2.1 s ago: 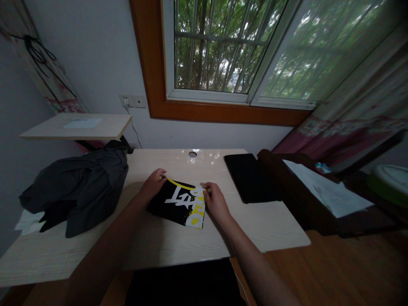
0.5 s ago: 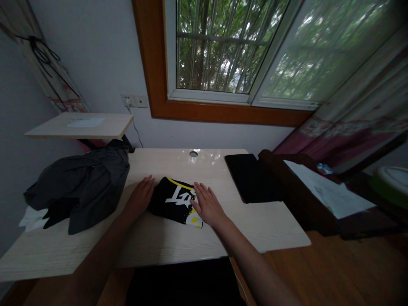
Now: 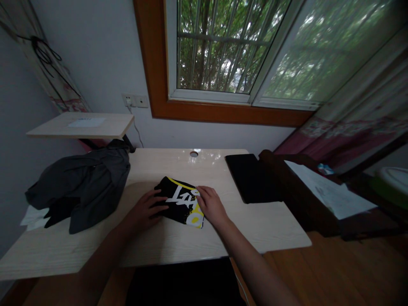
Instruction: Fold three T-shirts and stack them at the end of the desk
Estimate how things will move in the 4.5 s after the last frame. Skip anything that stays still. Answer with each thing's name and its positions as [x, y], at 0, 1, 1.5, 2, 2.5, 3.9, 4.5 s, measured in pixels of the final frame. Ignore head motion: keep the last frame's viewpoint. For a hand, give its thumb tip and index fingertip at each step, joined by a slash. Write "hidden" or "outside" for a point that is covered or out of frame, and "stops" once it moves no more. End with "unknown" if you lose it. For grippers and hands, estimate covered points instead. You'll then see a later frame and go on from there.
black T-shirt with white and yellow print: [180, 202] [173, 205] [174, 202] [181, 206] [178, 202] [195, 200] [254, 172]
left hand: [159, 214]/[169, 209] [152, 197]/[154, 186] [163, 186]/[159, 175] [174, 184]/[169, 171] [170, 182]/[163, 168] [173, 188]/[173, 173] [171, 187]/[173, 173]
right hand: [199, 197]/[196, 188] [190, 210]/[187, 200] [191, 207]/[188, 200] [194, 202]/[193, 202] [195, 197]/[197, 187] [202, 188]/[202, 182] [252, 158]/[250, 155]

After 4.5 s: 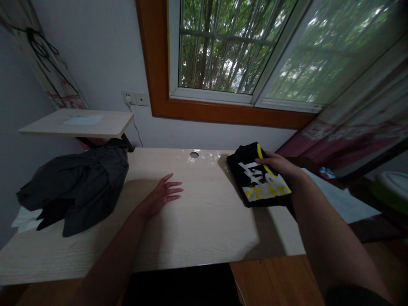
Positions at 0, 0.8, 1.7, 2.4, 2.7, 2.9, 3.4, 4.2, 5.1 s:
right hand: [255, 161]/[253, 157] [259, 164]/[259, 162] [263, 173]/[265, 168] [243, 168]/[245, 161] [239, 176]/[240, 166] [240, 178]/[240, 168] [237, 170]/[238, 161] [237, 177]/[239, 166] unknown

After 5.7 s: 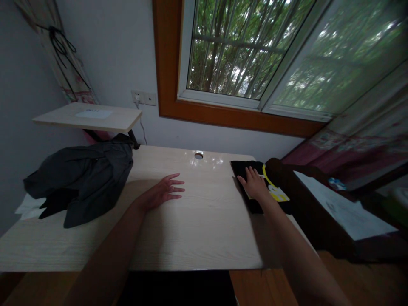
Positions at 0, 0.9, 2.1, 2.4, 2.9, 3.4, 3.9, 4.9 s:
gray T-shirt with black lettering: [88, 175] [88, 175] [87, 170] [89, 171] [93, 171] [144, 177] [178, 183] [181, 186]
left hand: [172, 186]/[178, 175] [165, 179]/[167, 173] [115, 174]/[109, 166] [112, 179]/[97, 170] [117, 184]/[115, 177] [146, 201]/[151, 195] [175, 207]/[182, 200] [169, 187]/[172, 174]
right hand: [240, 177]/[247, 169] [208, 193]/[209, 182] [213, 192]/[208, 187] [213, 192]/[209, 187] [213, 192]/[209, 187] [213, 192]/[208, 187] [213, 193]/[215, 177] [207, 199]/[201, 190]

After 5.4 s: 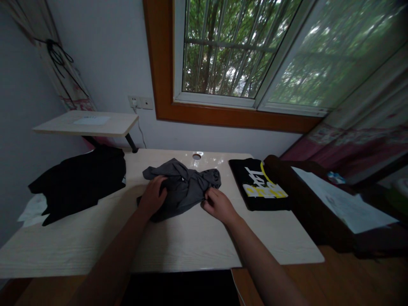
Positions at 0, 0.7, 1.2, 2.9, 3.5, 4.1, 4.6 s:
gray T-shirt with black lettering: [180, 187] [182, 192] [184, 197] [174, 188] [179, 187] [187, 201] [188, 203]
left hand: [164, 188]/[167, 178] [164, 199]/[172, 197] [163, 200]/[162, 205] [138, 180]/[143, 181] [155, 191]/[160, 188] [170, 200]/[173, 184] [164, 195]/[168, 188]
right hand: [207, 201]/[206, 200] [191, 187]/[191, 173] [202, 175]/[201, 179] [206, 196]/[211, 188] [199, 195]/[193, 189] [198, 204]/[194, 189] [208, 195]/[209, 205]

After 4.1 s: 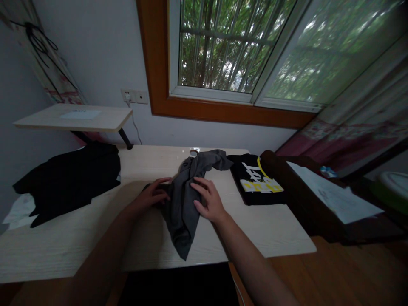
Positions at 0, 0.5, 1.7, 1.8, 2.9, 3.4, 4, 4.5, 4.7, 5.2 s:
gray T-shirt with black lettering: [184, 197] [185, 200] [186, 200] [186, 200] [189, 201] [188, 202] [181, 208] [190, 213] [192, 208] [194, 200]
left hand: [167, 197]/[170, 180] [161, 192]/[165, 185] [154, 180]/[155, 172] [155, 181]/[155, 172] [164, 201]/[165, 200] [183, 219]/[185, 211] [163, 202]/[173, 197] [167, 203]/[178, 186] [157, 191]/[160, 181] [146, 184]/[147, 177]
right hand: [195, 200]/[192, 185] [206, 191]/[207, 201] [214, 182]/[213, 194] [214, 182]/[212, 194] [196, 186]/[193, 188] [174, 192]/[172, 187] [187, 198]/[185, 204] [199, 193]/[187, 195] [202, 188]/[198, 173] [218, 190]/[214, 187]

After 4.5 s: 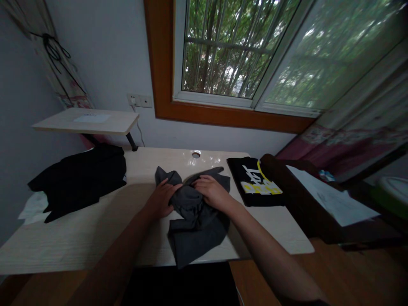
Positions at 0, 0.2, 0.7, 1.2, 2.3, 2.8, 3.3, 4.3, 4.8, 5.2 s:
gray T-shirt with black lettering: [194, 212] [195, 207] [198, 200] [198, 194] [188, 208] [192, 211] [193, 188] [177, 179] [178, 184] [177, 179]
left hand: [172, 203]/[182, 187] [162, 191]/[164, 182] [152, 184]/[153, 177] [155, 186]/[156, 178] unknown
right hand: [202, 193]/[191, 195] [205, 189]/[201, 174] [220, 191]/[216, 188] [232, 178]/[226, 173] [194, 190]/[193, 192] [200, 188]/[197, 185] [235, 175]/[232, 167] [231, 152]/[232, 144] [189, 230]/[186, 212] [213, 195]/[213, 194]

